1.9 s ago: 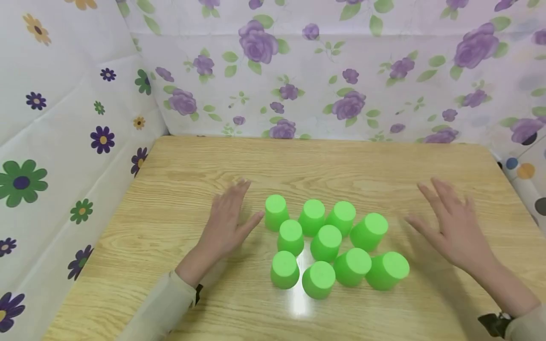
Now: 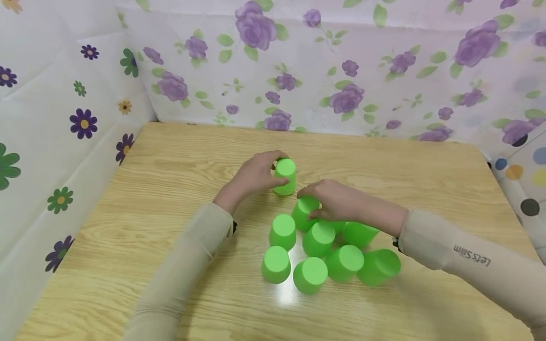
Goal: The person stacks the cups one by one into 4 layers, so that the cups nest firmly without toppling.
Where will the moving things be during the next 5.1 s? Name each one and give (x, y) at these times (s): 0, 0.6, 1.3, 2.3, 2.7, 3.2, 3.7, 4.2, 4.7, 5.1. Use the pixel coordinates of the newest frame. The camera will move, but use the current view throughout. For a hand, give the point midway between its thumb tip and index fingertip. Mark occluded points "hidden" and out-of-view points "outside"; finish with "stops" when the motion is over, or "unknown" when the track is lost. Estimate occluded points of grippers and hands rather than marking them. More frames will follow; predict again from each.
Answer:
green plastic cup: (305, 213) (306, 213) (308, 203) (309, 176) (307, 177) (314, 179) stops
green plastic cup: (283, 232) (283, 232) (283, 232) (281, 232) (282, 233) (283, 231) (283, 230) (301, 192) (344, 161) (347, 165)
left hand: (286, 171) (285, 168) (282, 227) (286, 225) (286, 229) (285, 229) (282, 227) (302, 187) (343, 155) (350, 159)
right hand: (299, 207) (300, 207) (306, 198) (302, 172) (301, 173) (306, 163) (331, 192) (331, 210) stops

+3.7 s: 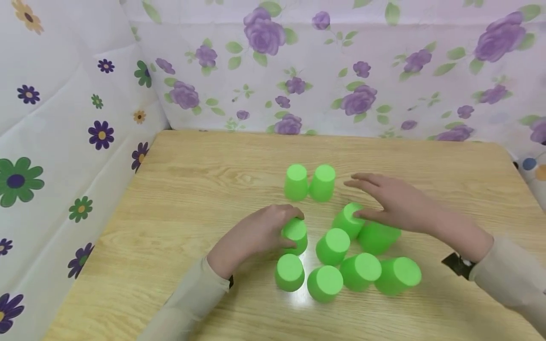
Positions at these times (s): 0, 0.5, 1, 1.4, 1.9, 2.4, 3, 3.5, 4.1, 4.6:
green plastic cup: (294, 236) (312, 198) (356, 166) (360, 169) (354, 181) (352, 184) stops
green plastic cup: (348, 221) (348, 221) (351, 225) (353, 225) (354, 225) (353, 224) (351, 224) (345, 210) (388, 170) (387, 180)
left hand: (294, 233) (313, 193) (355, 160) (362, 163) (357, 174) (355, 179) (332, 188) (292, 265) stops
right hand: (343, 197) (344, 216) (346, 220) (347, 219) (347, 219) (347, 219) (346, 219) (342, 208) (388, 165) (382, 176)

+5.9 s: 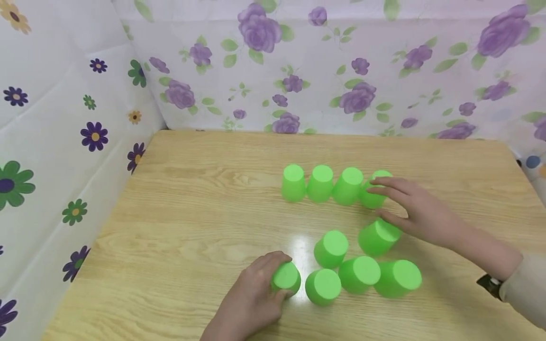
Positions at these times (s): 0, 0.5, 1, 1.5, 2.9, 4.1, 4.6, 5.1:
green plastic cup: (286, 279) (277, 254) (267, 193) (302, 161) (309, 160) stops
green plastic cup: (379, 237) (379, 237) (382, 242) (383, 243) (383, 244) (390, 238) (373, 164) (339, 162)
green plastic cup: (331, 248) (331, 248) (331, 248) (331, 248) (331, 248) (331, 249) (319, 246) (322, 246)
left hand: (287, 275) (274, 251) (264, 189) (302, 152) (314, 148) (337, 246) (321, 242) (315, 248)
right hand: (365, 202) (375, 227) (373, 231) (371, 232) (374, 231) (384, 226) (371, 152) (339, 152)

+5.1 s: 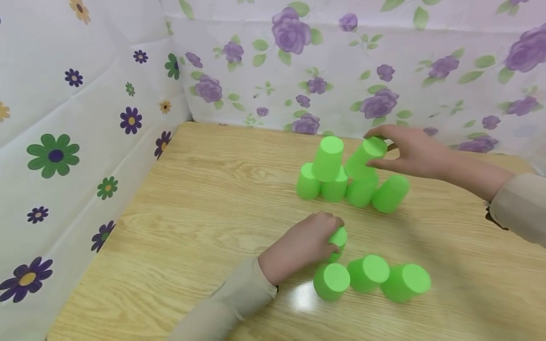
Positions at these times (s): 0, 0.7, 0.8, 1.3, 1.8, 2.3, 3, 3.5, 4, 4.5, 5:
green plastic cup: (335, 243) (336, 243) (336, 243) (336, 243) (333, 242) (374, 205) (411, 160) (397, 163) (396, 166) stops
left hand: (330, 243) (332, 242) (332, 241) (333, 241) (337, 235) (372, 200) (417, 155) (405, 153) (403, 155) (407, 155) (366, 220)
right hand: (361, 153) (351, 154) (351, 154) (364, 149) (395, 201) (405, 267) (406, 278) stops

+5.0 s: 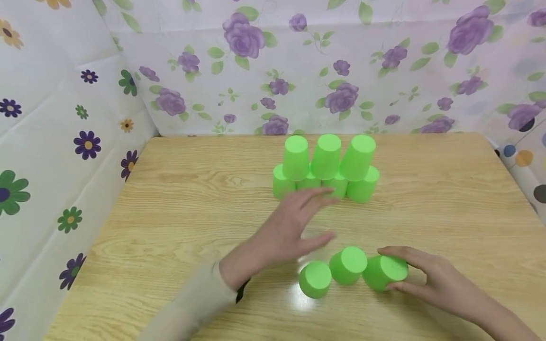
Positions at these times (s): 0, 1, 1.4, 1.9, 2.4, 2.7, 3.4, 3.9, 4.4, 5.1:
green plastic cup: (385, 272) (386, 140) (333, 114) (311, 120) (309, 121) (309, 122) (312, 129) stops
green plastic cup: (315, 279) (304, 297) (301, 296) (300, 295) (300, 294) (299, 294) (301, 284) (266, 224) (318, 138) (362, 97)
left hand: (332, 215) (310, 292) (304, 291) (303, 290) (304, 290) (303, 290) (301, 279) (261, 223) (309, 129) (364, 84)
right hand: (380, 269) (386, 132) (330, 101) (304, 110) (303, 112) (302, 111) (342, 159) (342, 250) (340, 261) (341, 261)

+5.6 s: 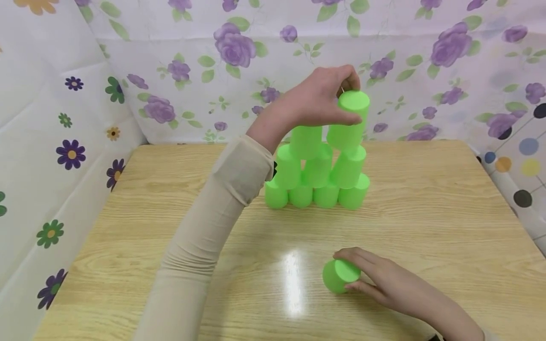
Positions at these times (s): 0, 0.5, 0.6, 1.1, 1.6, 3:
green plastic cup: (348, 121) (342, 130) stops
left hand: (351, 110) (346, 121) (345, 122) (346, 121) (346, 117) (303, 116)

